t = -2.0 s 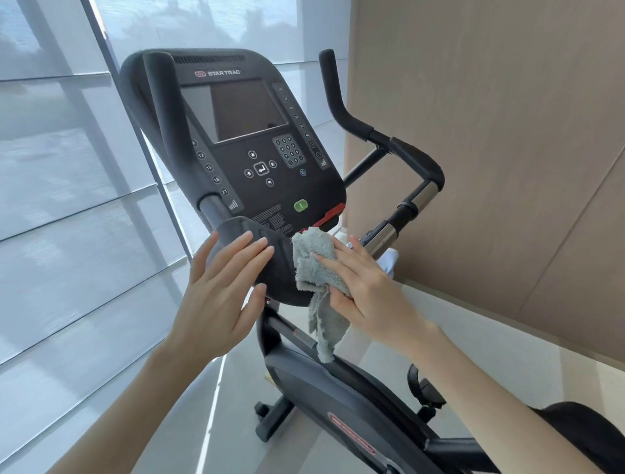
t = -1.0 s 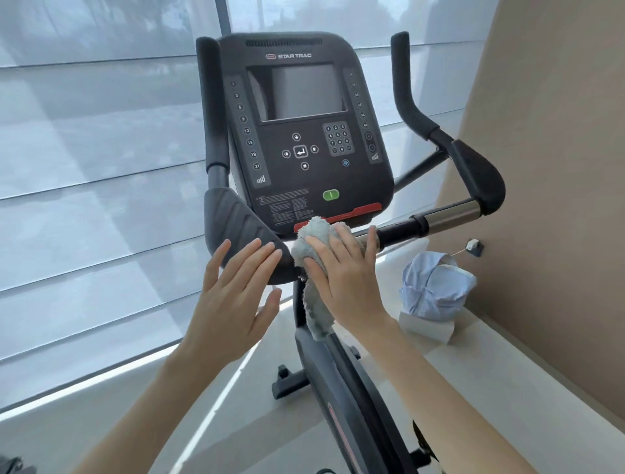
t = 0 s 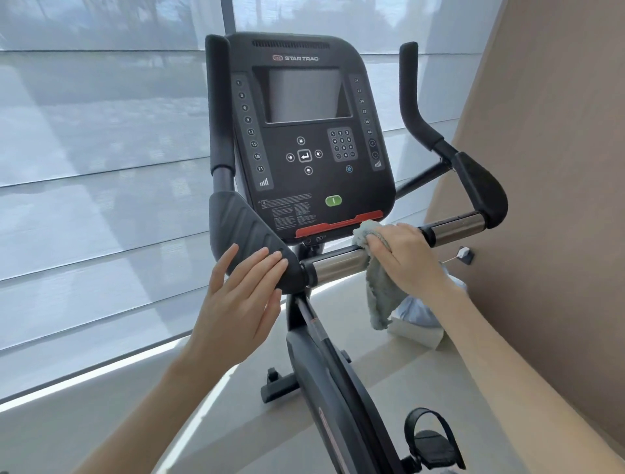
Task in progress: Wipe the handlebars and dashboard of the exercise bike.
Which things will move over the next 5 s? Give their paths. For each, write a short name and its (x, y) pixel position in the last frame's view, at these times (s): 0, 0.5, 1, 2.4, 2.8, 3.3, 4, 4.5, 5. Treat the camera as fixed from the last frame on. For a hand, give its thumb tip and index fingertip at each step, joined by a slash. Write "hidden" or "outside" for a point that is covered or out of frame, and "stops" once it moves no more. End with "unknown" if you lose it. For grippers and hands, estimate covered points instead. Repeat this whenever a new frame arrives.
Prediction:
gray-green cleaning cloth: (379, 274) (328, 295) (352, 252) (349, 265) (338, 276) (344, 261) (410, 278) (397, 246) (357, 253)
left hand: (275, 282)/(279, 259) (275, 280)/(278, 260) (273, 289)/(277, 260) (284, 306)/(285, 270) (281, 301)/(285, 271) (315, 294)/(318, 262) (355, 279)/(344, 256) (353, 279)/(343, 256) (339, 286)/(326, 260)
right hand: (374, 230)/(373, 248) (304, 241)/(321, 259) (352, 251)/(352, 236) (349, 266)/(354, 237) (334, 260)/(329, 242) (335, 251)/(339, 244) (382, 221)/(389, 244) (396, 253)/(397, 229) (352, 263)/(357, 236)

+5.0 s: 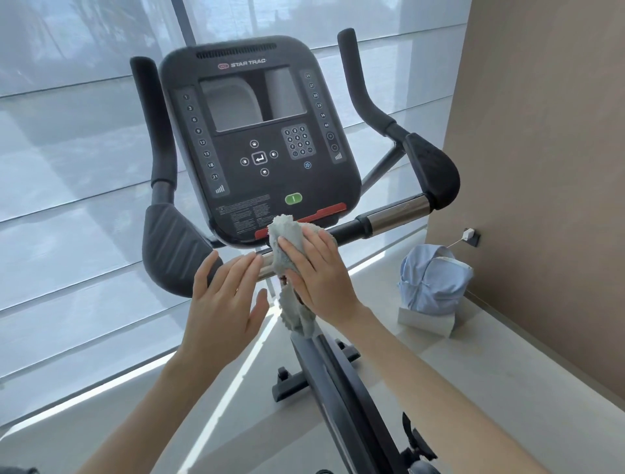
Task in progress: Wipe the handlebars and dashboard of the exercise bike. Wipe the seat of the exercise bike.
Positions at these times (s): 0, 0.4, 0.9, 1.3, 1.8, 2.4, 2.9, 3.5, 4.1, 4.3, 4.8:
gray-green cleaning cloth: (286, 249) (327, 277) (329, 261) (292, 283) (267, 253) (300, 294) (306, 256) (349, 291) outside outside hidden
left hand: (262, 284)/(254, 259) (258, 286)/(254, 259) (254, 283)/(247, 258) (219, 290)/(212, 265) (209, 296)/(199, 269) (228, 295)/(217, 265) (228, 298)/(218, 267) (246, 294)/(229, 262) (315, 456)/(328, 394) outside unknown
right hand: (282, 260)/(285, 233) (315, 218)/(320, 225) (324, 223)/(328, 222) (265, 232)/(278, 245) (269, 262)/(269, 238) (271, 229)/(283, 248) (298, 247)/(303, 227) (333, 227)/(350, 252) outside outside unknown

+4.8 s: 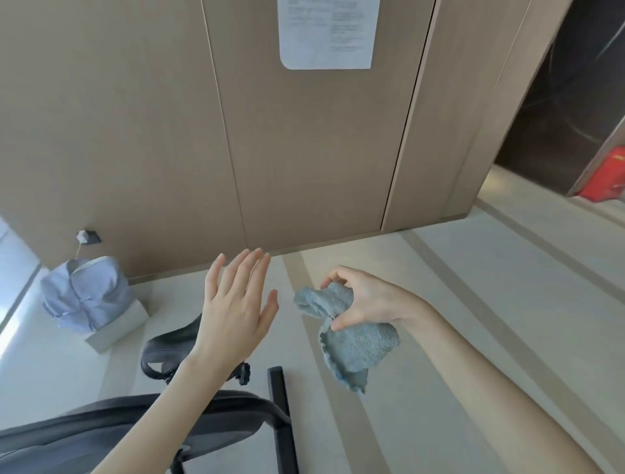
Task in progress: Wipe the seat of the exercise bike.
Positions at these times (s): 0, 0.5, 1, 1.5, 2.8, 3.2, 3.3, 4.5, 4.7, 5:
gray-green cleaning cloth: (352, 337) (419, 256) (373, 205) (291, 164) (50, 141) outside outside outside outside outside
left hand: (269, 287)/(258, 257) (370, 235)/(354, 217) (338, 200)/(326, 192) (264, 163)/(252, 158) (37, 150)/(10, 146) outside outside outside outside outside
right hand: (329, 328)/(319, 289) (407, 230)/(422, 241) (364, 181)/(378, 188) (290, 162)/(280, 151) (40, 135)/(26, 126) outside outside outside outside outside

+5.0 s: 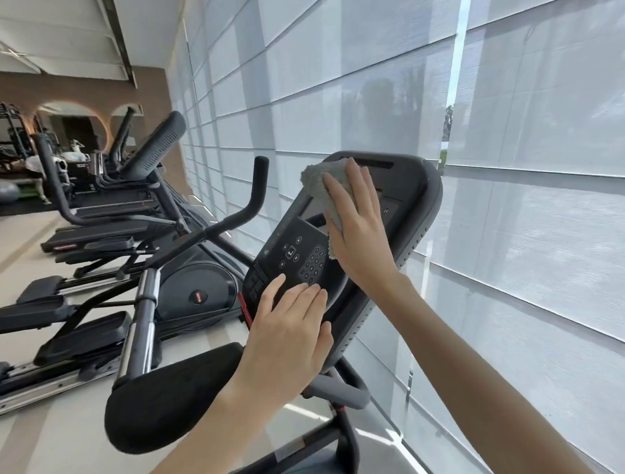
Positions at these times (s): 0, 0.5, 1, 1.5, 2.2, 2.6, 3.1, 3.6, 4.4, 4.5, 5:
gray-green cleaning cloth: (322, 188) (324, 193) (329, 232) (335, 259) (336, 216) (362, 194) (340, 243) (344, 197) (346, 200) (343, 214) (362, 210)
right hand: (335, 208)/(332, 176) (332, 205)/(328, 173) (338, 241)/(343, 207) (338, 277)/(342, 243) (332, 237)/(329, 217) (366, 202)/(359, 177) (326, 257)/(330, 250) (324, 209)/(329, 192) (342, 204)/(349, 181) (342, 217)/(347, 196) (366, 214)/(370, 185)

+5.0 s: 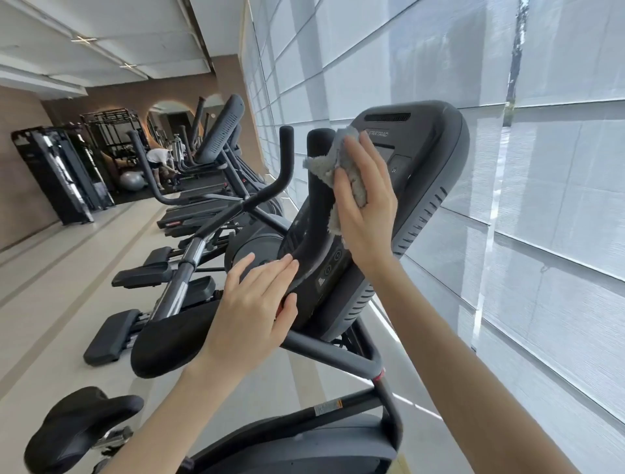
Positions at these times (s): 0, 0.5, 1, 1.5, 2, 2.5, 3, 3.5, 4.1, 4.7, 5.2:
gray-green cleaning cloth: (337, 171) (310, 260) (300, 169) (278, 219) (292, 247) (286, 191) (259, 277) (302, 186) (244, 292) (304, 176) (244, 293)
left hand: (289, 291)/(292, 263) (278, 297)/(286, 269) (256, 321)/(266, 293) (216, 335)/(239, 311) (192, 342)/(219, 329) (195, 347)/(222, 330) (196, 345)/(223, 324) (189, 355)/(213, 327) (152, 352)/(188, 325) (131, 359)/(179, 333) (130, 367)/(175, 337)
right hand: (340, 175)/(346, 142) (313, 266)/(317, 238) (291, 184)/(298, 180) (274, 213)/(280, 202) (286, 242)/(294, 249) (278, 179)/(289, 177) (261, 259)/(260, 272) (293, 173)/(303, 176) (239, 278)/(247, 290) (295, 187)/(313, 190) (240, 277)/(250, 291)

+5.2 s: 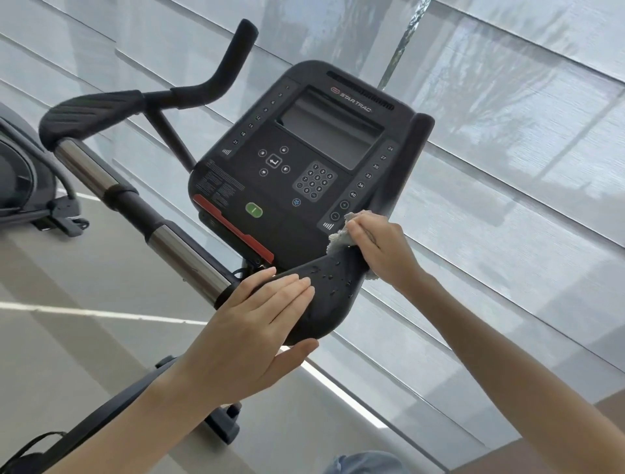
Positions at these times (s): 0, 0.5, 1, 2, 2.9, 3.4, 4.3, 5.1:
gray-green cleaning cloth: (350, 237) (391, 237) (371, 220) (322, 333) (290, 296) (346, 247) (330, 272) (313, 375)
left hand: (319, 330)/(309, 291) (320, 316)/(307, 288) (324, 309)/(308, 285) (269, 336)/(273, 306) (237, 343)/(249, 311) (236, 337)/(250, 310) (209, 326)/(226, 307) (235, 348)/(249, 313)
right hand: (352, 223)/(346, 236) (413, 209)/(396, 213) (381, 214)/(367, 214) (346, 302)/(326, 298) (288, 319)/(284, 306) (346, 240)/(342, 241) (241, 266)/(240, 272) (328, 345)/(315, 338)

